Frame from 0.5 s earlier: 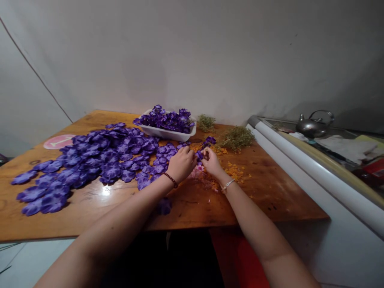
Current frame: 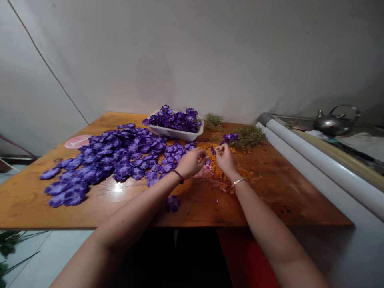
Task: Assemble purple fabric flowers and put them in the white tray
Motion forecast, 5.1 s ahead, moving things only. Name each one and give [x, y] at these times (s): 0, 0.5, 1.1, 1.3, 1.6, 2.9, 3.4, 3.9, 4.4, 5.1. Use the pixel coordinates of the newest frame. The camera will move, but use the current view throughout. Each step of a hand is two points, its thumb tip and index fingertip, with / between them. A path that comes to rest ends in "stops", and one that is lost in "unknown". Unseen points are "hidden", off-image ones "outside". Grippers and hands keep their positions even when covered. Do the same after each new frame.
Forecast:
purple fabric flower sprig: [223, 142] [209, 150] [207, 149] [207, 149] [205, 148] [206, 156] [204, 156] [201, 157] [203, 156] [207, 146]
left hand: [206, 158]/[205, 161] [208, 155]/[203, 160] [205, 152]/[204, 151] [204, 152]/[203, 152] [202, 153]/[203, 152] [200, 143]/[196, 146] [199, 145]/[197, 147] [200, 149]/[200, 148] [202, 150]/[204, 150] [201, 152]/[203, 151]
right hand: [213, 148]/[218, 151] [204, 154]/[215, 154] [207, 150]/[207, 157] [206, 150]/[206, 159] [206, 152]/[205, 161] [211, 149]/[206, 151] [209, 154]/[211, 145] [204, 154]/[204, 156] [203, 156]/[199, 159] [208, 147]/[208, 150]

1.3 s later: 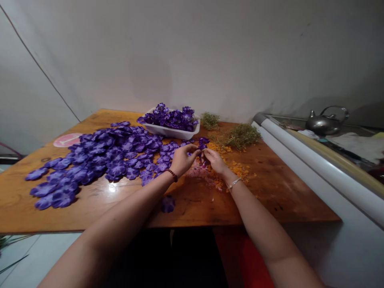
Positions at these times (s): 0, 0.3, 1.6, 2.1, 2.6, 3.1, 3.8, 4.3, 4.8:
purple fabric flower sprig: [203, 148] [201, 147] [201, 155] [200, 155] [197, 156] [199, 155] [203, 145] stops
left hand: [200, 151]/[199, 151] [198, 152]/[199, 151] [196, 142]/[192, 145] [195, 144]/[193, 146] [196, 147]/[196, 147] [198, 149]/[200, 149] [197, 150]/[199, 150] [202, 152]/[200, 152] [202, 153]/[201, 153]
right hand: [202, 149]/[202, 157] [202, 151]/[201, 160] [207, 148]/[202, 149] [205, 153]/[207, 144] [200, 153]/[200, 155] [199, 155]/[195, 158] [204, 146]/[204, 149] [201, 148]/[202, 150] [200, 151]/[205, 150]

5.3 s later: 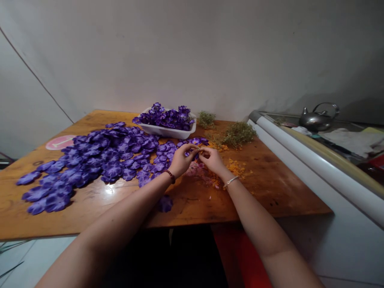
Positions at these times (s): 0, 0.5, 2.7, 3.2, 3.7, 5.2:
purple fabric flower sprig: [197, 146] [203, 148] [217, 143] [216, 142] [217, 142] [201, 148]
right hand: [196, 154]/[195, 153] [198, 148]/[197, 153] [204, 146]/[215, 150] [204, 148]/[215, 150] [202, 147]/[214, 150] [193, 157]/[203, 156]

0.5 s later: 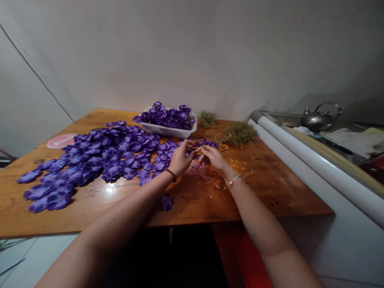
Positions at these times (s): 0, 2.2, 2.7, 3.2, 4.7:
purple fabric flower sprig: [204, 147] [218, 142] [217, 142] [218, 141] [202, 147]
right hand: [199, 147]/[197, 152] [205, 146]/[216, 149] [204, 147]/[216, 149] [203, 147]/[214, 149] [194, 156]/[204, 155]

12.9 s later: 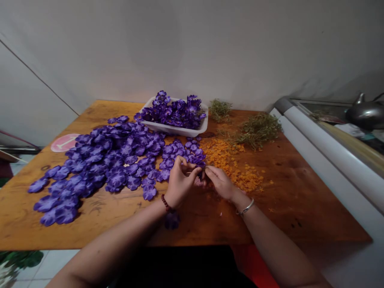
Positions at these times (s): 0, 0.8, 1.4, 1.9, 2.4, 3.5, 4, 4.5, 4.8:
purple fabric flower sprig: [202, 168] [202, 170] [204, 162] [206, 162] [200, 161] [200, 163] [213, 155] [216, 158] [216, 159]
small purple fabric petal: hidden hidden hidden hidden hidden hidden [166, 149] [184, 162] [201, 167]
left hand: [201, 168]/[186, 167] [202, 169]/[188, 168] [197, 165]/[193, 163] [209, 174]/[199, 160] [204, 169]/[189, 156] [206, 172]/[192, 159] [169, 149]/[166, 146] [182, 157]/[184, 152] [193, 167]/[193, 165]
right hand: [204, 169]/[203, 180] [203, 170]/[202, 179] [208, 163]/[209, 173] [215, 164]/[214, 172] [208, 163]/[214, 171] [205, 168]/[202, 173] [213, 160]/[219, 166] [207, 157]/[206, 165] [202, 166]/[214, 167]

